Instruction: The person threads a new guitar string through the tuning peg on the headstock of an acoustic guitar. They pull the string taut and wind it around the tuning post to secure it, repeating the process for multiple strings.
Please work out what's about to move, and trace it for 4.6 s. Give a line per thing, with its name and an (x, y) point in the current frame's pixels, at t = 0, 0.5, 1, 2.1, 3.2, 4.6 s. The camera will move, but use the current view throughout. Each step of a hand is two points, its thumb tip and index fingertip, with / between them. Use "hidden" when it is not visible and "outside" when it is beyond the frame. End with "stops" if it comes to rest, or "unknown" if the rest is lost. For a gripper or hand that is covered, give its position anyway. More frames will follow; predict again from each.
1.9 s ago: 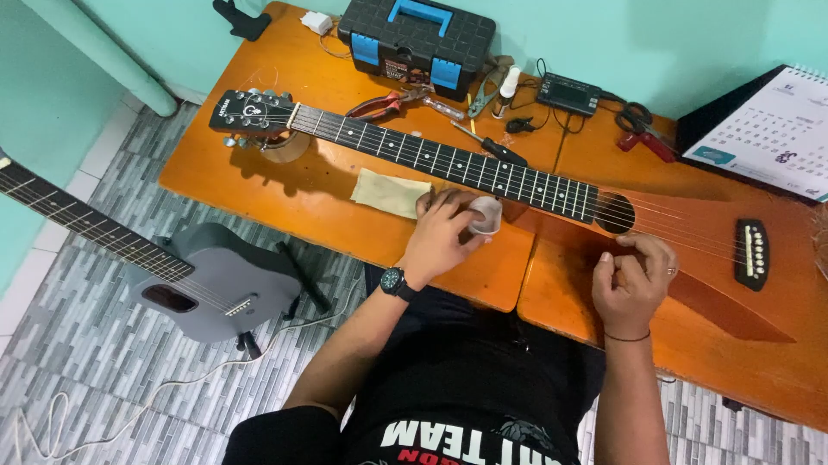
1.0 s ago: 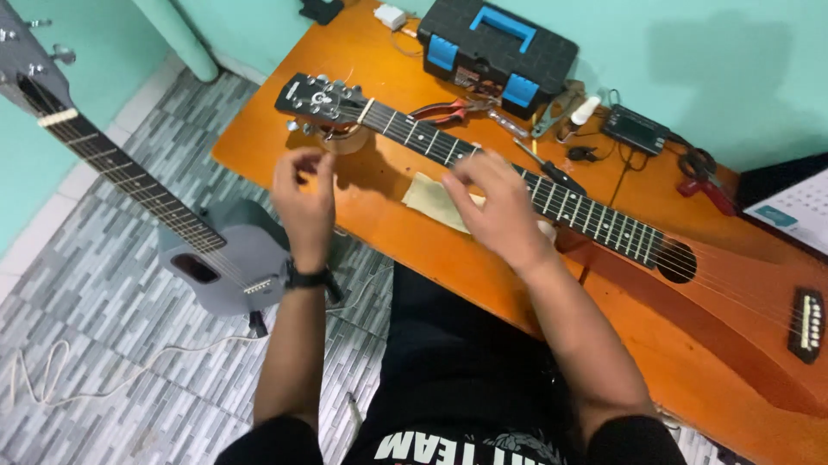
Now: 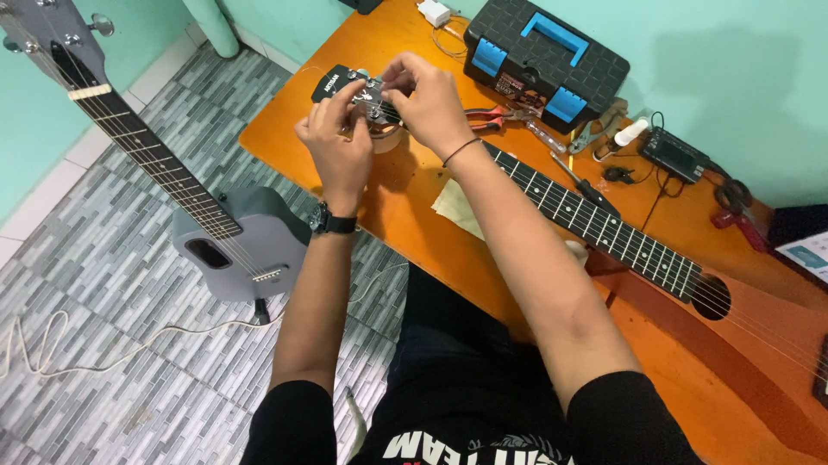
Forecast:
thin metal guitar string: (378, 99) (375, 100) (361, 100) (371, 100) (376, 105) (387, 112)
left hand: (358, 110)/(367, 87) (359, 116)/(365, 94) (355, 103)/(360, 95) (364, 108)/(368, 94) (369, 124)/(367, 122) (357, 124)/(371, 142)
right hand: (383, 93)/(383, 85) (384, 90)/(388, 92) (382, 110)/(364, 98) (376, 93)/(374, 90) (381, 86)/(374, 81) (468, 154)/(463, 123)

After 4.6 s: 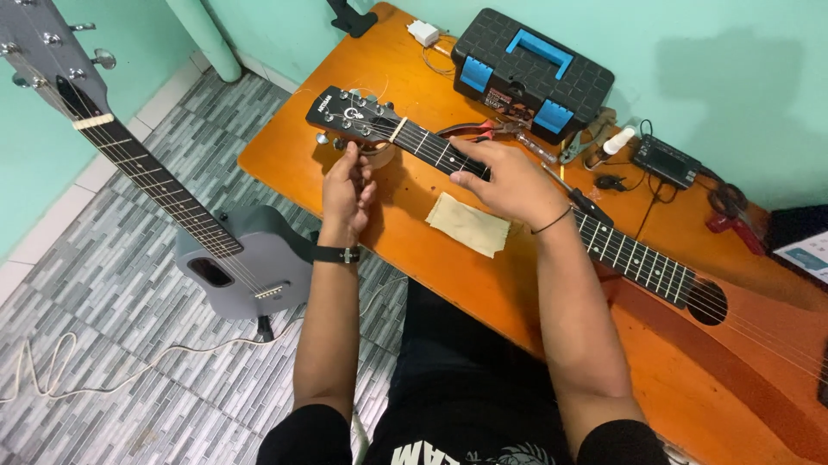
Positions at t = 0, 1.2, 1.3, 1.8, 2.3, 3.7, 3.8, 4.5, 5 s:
right hand: (456, 171)/(451, 141) (495, 186)/(488, 160) (502, 181)/(488, 159) (488, 178)/(482, 159) (498, 180)/(484, 159) (503, 184)/(485, 158) stops

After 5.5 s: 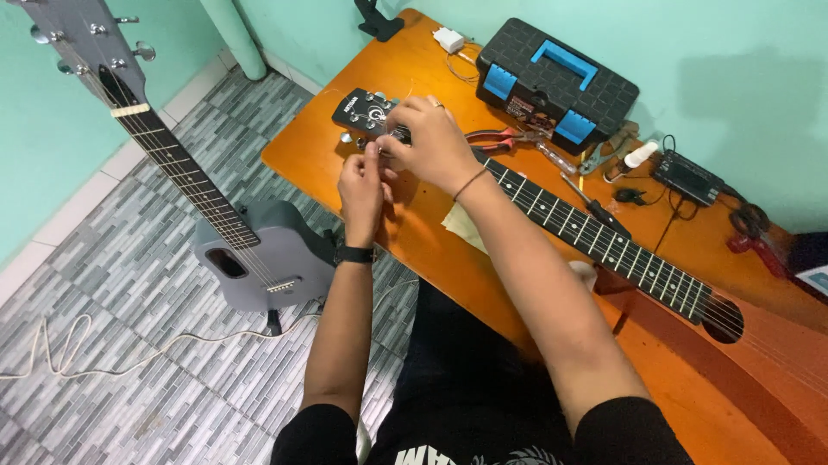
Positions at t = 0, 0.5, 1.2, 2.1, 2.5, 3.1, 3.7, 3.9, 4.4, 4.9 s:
thin metal guitar string: (386, 133) (390, 116) (379, 115) (383, 118) (396, 119) (389, 118) (399, 130) (398, 130) (406, 132) (410, 133)
left hand: (372, 144)/(382, 164) (382, 148)/(374, 160) (382, 147)/(381, 160) (373, 143)/(387, 167) (382, 157)/(378, 166) (380, 150)/(378, 162) (371, 143)/(383, 157) (383, 152)/(377, 163) (382, 152)/(375, 160) (373, 142)/(374, 155)
right hand: (381, 141)/(388, 131) (380, 85)/(386, 87) (363, 106)/(367, 105) (384, 95)/(375, 105) (423, 101)/(398, 107) (381, 97)/(379, 96) (412, 139)/(411, 136) (406, 138)/(406, 135) (411, 143)/(417, 134) (430, 141)/(430, 141)

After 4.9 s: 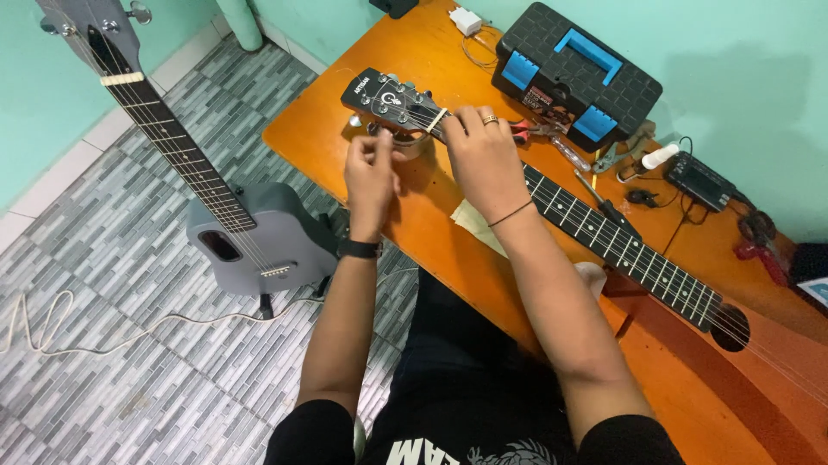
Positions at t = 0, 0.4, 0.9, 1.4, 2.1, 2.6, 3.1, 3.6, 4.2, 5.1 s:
thin metal guitar string: (427, 123) (425, 120) (419, 123) (413, 120) (410, 114) (407, 118) (405, 121) (409, 118) (416, 120) (432, 116)
left hand: (388, 131)/(387, 145) (390, 129)/(396, 148) (391, 134)/(395, 147) (396, 145)/(390, 149) (372, 124)/(395, 151) (383, 127)/(401, 155) (394, 144)/(389, 148) (397, 140)/(388, 146) (399, 144)/(383, 145) (399, 139)/(390, 149)
right hand: (450, 134)/(449, 133) (443, 131)/(442, 129) (430, 131)/(433, 127) (422, 128)/(424, 116) (428, 122)/(409, 108) (429, 120)/(407, 120) (431, 132)/(411, 132) (427, 126)/(406, 108) (439, 132)/(414, 130) (435, 122)/(444, 102)

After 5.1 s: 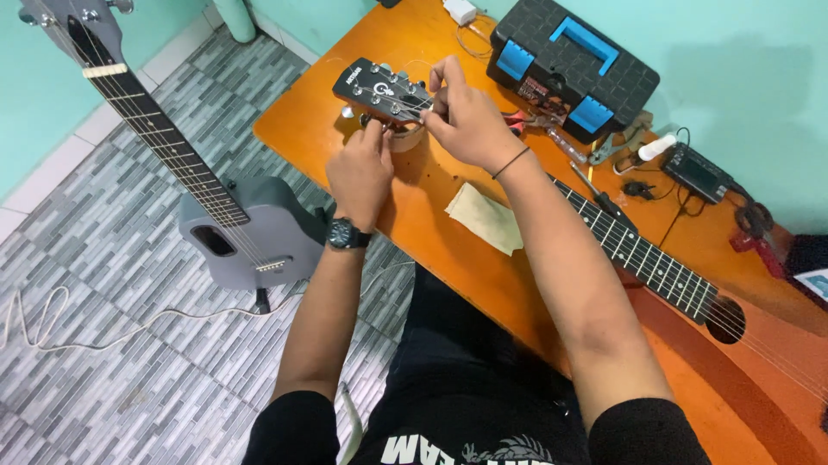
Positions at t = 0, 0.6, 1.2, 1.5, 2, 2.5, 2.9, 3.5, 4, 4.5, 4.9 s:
brown acoustic travel guitar: (674, 284) (674, 284) (674, 284) (674, 284) (674, 284) (664, 279) (661, 284) (651, 287) stops
thin metal guitar string: (422, 108) (416, 108) (404, 107) (397, 104) (388, 108) (390, 106) (398, 132) (409, 133) (401, 136) (405, 137) (396, 138)
chrome tuning peg: (382, 128) (378, 129) (382, 127) (377, 126) (371, 128) (369, 135) stops
left hand: (389, 133)/(381, 142) (370, 120)/(388, 144) (377, 121)/(386, 143) (382, 132)/(376, 146) (377, 123)/(377, 156) (357, 98)/(363, 93) (397, 147)/(402, 148) (404, 146)/(408, 135) (402, 143)/(396, 142) (409, 149)/(392, 148) (403, 163)/(387, 151)
right hand: (425, 114)/(433, 94) (424, 113)/(426, 102) (418, 108)/(414, 114) (412, 102)/(411, 101) (397, 106)/(393, 108) (408, 114)/(393, 116) (392, 112)/(403, 118) (411, 140)/(403, 130) (397, 131)/(397, 140) (407, 127)/(407, 128) (399, 108)/(396, 106)

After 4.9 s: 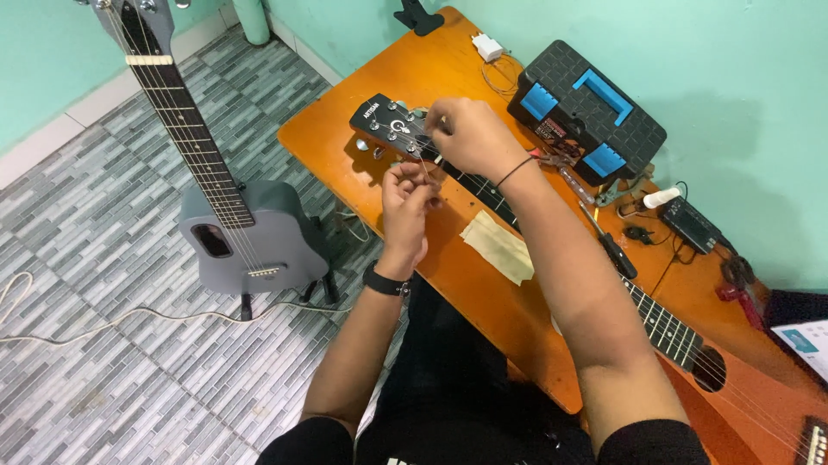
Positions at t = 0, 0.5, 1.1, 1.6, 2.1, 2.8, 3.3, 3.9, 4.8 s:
brown acoustic travel guitar: (665, 328) (665, 328) (666, 329) (684, 330) (685, 331) (680, 329) stops
roll of beige tape: (422, 124) (422, 124) (422, 124) (427, 160) (376, 143) stops
thin metal guitar string: (424, 158) (413, 143) (423, 149) (437, 136) (437, 136) (436, 140) (431, 141) (425, 135) (426, 136)
left hand: (432, 183)/(417, 170) (424, 184)/(394, 145) (436, 172)/(404, 139) (444, 182)/(433, 168) (384, 163)/(383, 142) (408, 149)/(418, 161) (405, 153)/(414, 161) (405, 142)/(414, 159) (404, 161)/(406, 165)
right hand: (436, 130)/(431, 128) (420, 131)/(428, 141) (463, 215)/(463, 184) (489, 183)/(478, 170) (488, 187)/(487, 182) (448, 151)/(451, 146) (445, 143)/(435, 142) (431, 137)/(425, 128) (436, 135)/(435, 135)

